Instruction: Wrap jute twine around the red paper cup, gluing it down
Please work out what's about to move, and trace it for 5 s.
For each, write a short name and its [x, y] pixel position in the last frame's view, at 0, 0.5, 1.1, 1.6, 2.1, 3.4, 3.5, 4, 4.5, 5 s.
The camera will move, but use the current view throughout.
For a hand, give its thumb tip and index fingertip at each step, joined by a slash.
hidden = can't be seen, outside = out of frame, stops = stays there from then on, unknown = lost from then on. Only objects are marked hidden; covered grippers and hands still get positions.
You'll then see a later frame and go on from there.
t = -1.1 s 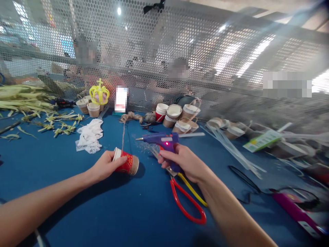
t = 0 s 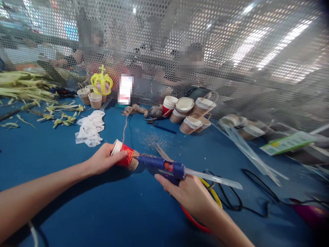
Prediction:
blue hot glue gun: [166, 167] [164, 169] [163, 173] [163, 174] [162, 175] [161, 175] [161, 175] [165, 168] [164, 163] [165, 163]
left hand: [128, 152]/[133, 157] [128, 152]/[134, 156] [129, 152]/[134, 157] [129, 152]/[134, 158] [129, 153]/[133, 158] [129, 152]/[132, 158] [129, 153]/[133, 159] [128, 156]/[133, 159] [127, 158]/[129, 162] [127, 158]/[127, 164]
right hand: [158, 174]/[159, 174] [157, 175]/[159, 176] [157, 179]/[160, 180] [157, 180]/[160, 182] [157, 181]/[161, 184] [156, 181]/[160, 183] [157, 180]/[160, 183] [159, 175]/[160, 174] [157, 171]/[161, 181] [158, 171]/[159, 173]

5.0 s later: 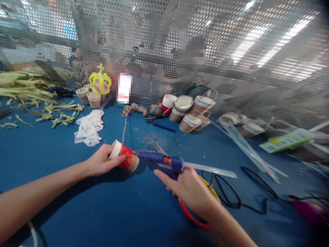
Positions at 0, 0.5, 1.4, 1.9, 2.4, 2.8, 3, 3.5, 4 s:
blue hot glue gun: [163, 161] [164, 162] [165, 164] [164, 167] [160, 172] [166, 163] [166, 161] [169, 149] [168, 132]
left hand: [126, 157]/[126, 163] [126, 158]/[125, 164] [126, 157]/[128, 161] [127, 155]/[131, 158] [127, 153]/[133, 158] [126, 155]/[129, 159] [126, 156]/[127, 162] [125, 157]/[122, 165] [127, 157]/[116, 164]

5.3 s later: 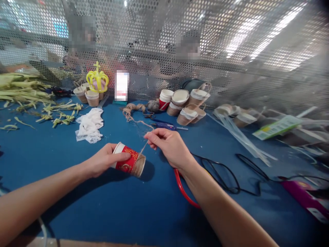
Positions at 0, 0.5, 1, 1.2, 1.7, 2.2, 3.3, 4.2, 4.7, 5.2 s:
red paper cup: [129, 161] [129, 162] [133, 165] [132, 164] [132, 164] [132, 164] [131, 165] [123, 149] stops
jute twine: [146, 140] [146, 141] [147, 140] [147, 141] [147, 141] [145, 141] [136, 141] [128, 129] stops
left hand: [133, 154]/[131, 158] [134, 155]/[131, 160] [136, 166]/[135, 169] [136, 165]/[134, 168] [136, 164]/[134, 167] [134, 168]/[133, 169] [131, 169]/[130, 171] [127, 141]/[129, 143] stops
right hand: [145, 133]/[146, 139] [145, 135]/[146, 140] [145, 135]/[146, 142] [144, 135]/[146, 142] [145, 135]/[146, 142] [141, 139]/[144, 147] [135, 149]/[139, 157] [134, 151]/[135, 152] stops

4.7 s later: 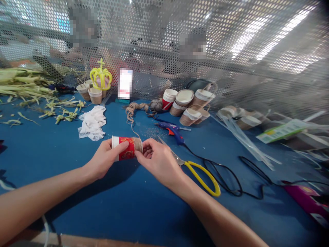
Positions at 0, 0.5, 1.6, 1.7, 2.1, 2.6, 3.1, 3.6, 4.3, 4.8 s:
red paper cup: [127, 148] [127, 148] [127, 146] [128, 143] [125, 147] [133, 157] [132, 165] [129, 153] [130, 154] [128, 152]
blue hot glue gun: [172, 129] [172, 129] [172, 129] [172, 129] [172, 129] [172, 129] [172, 129] [171, 127] [179, 138] [169, 154]
left hand: [131, 141]/[133, 143] [131, 141]/[132, 143] [130, 141]/[132, 142] [130, 142]/[133, 142] [130, 138]/[133, 142] [137, 159]/[139, 160] [137, 156]/[134, 165] [133, 148]/[129, 157] [134, 152]/[126, 162] [132, 147]/[132, 157]
right hand: [138, 152]/[139, 152] [139, 152]/[140, 152] [140, 145]/[145, 150] [141, 146]/[147, 149] [138, 160]/[143, 160] [146, 148]/[138, 149] [141, 151]/[128, 151] [173, 128]/[175, 126] [167, 148]/[168, 151] [160, 163]/[169, 172]

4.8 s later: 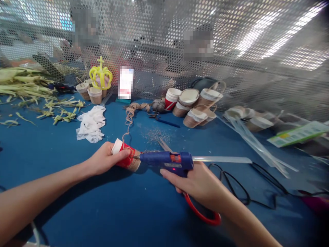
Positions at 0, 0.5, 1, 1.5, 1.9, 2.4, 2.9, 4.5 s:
blue hot glue gun: [171, 161] [171, 163] [169, 167] [169, 167] [172, 162] [173, 160] [173, 160] [173, 166]
left hand: [131, 151]/[131, 161] [132, 153]/[134, 161] [132, 151]/[135, 158] [132, 153]/[136, 160] [131, 155]/[129, 167] [131, 158]/[126, 169] [131, 159]/[128, 168] [132, 156]/[134, 164]
right hand: [161, 170]/[171, 180] [163, 172]/[165, 174] [161, 173]/[166, 180] [164, 174]/[167, 181] [164, 168]/[164, 170] [166, 170]/[180, 183] [164, 170]/[178, 185] [172, 175]/[162, 174]

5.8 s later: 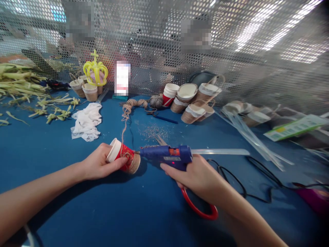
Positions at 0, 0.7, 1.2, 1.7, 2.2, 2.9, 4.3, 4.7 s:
red paper cup: [124, 157] [124, 158] [124, 156] [123, 153] [124, 155] [127, 160] [128, 166] [127, 167]
blue hot glue gun: [169, 155] [168, 153] [171, 152] [184, 130] [172, 124] [172, 132] stops
jute twine: [124, 127] [124, 127] [124, 127] [124, 127] [124, 127] [128, 135] [142, 140] [141, 142]
left hand: [127, 159]/[119, 168] [126, 161]/[116, 171] [126, 158]/[121, 166] [125, 154]/[116, 164] [126, 155]/[117, 165] [128, 162]/[116, 170] [130, 169]/[129, 173] [129, 171]/[124, 176]
right hand: [161, 164]/[168, 172] [160, 162]/[171, 174] [161, 164]/[169, 175] [175, 137]/[175, 142] [168, 126]/[168, 127] [120, 139]/[120, 143] [139, 138]/[140, 145] [137, 142]/[138, 149]

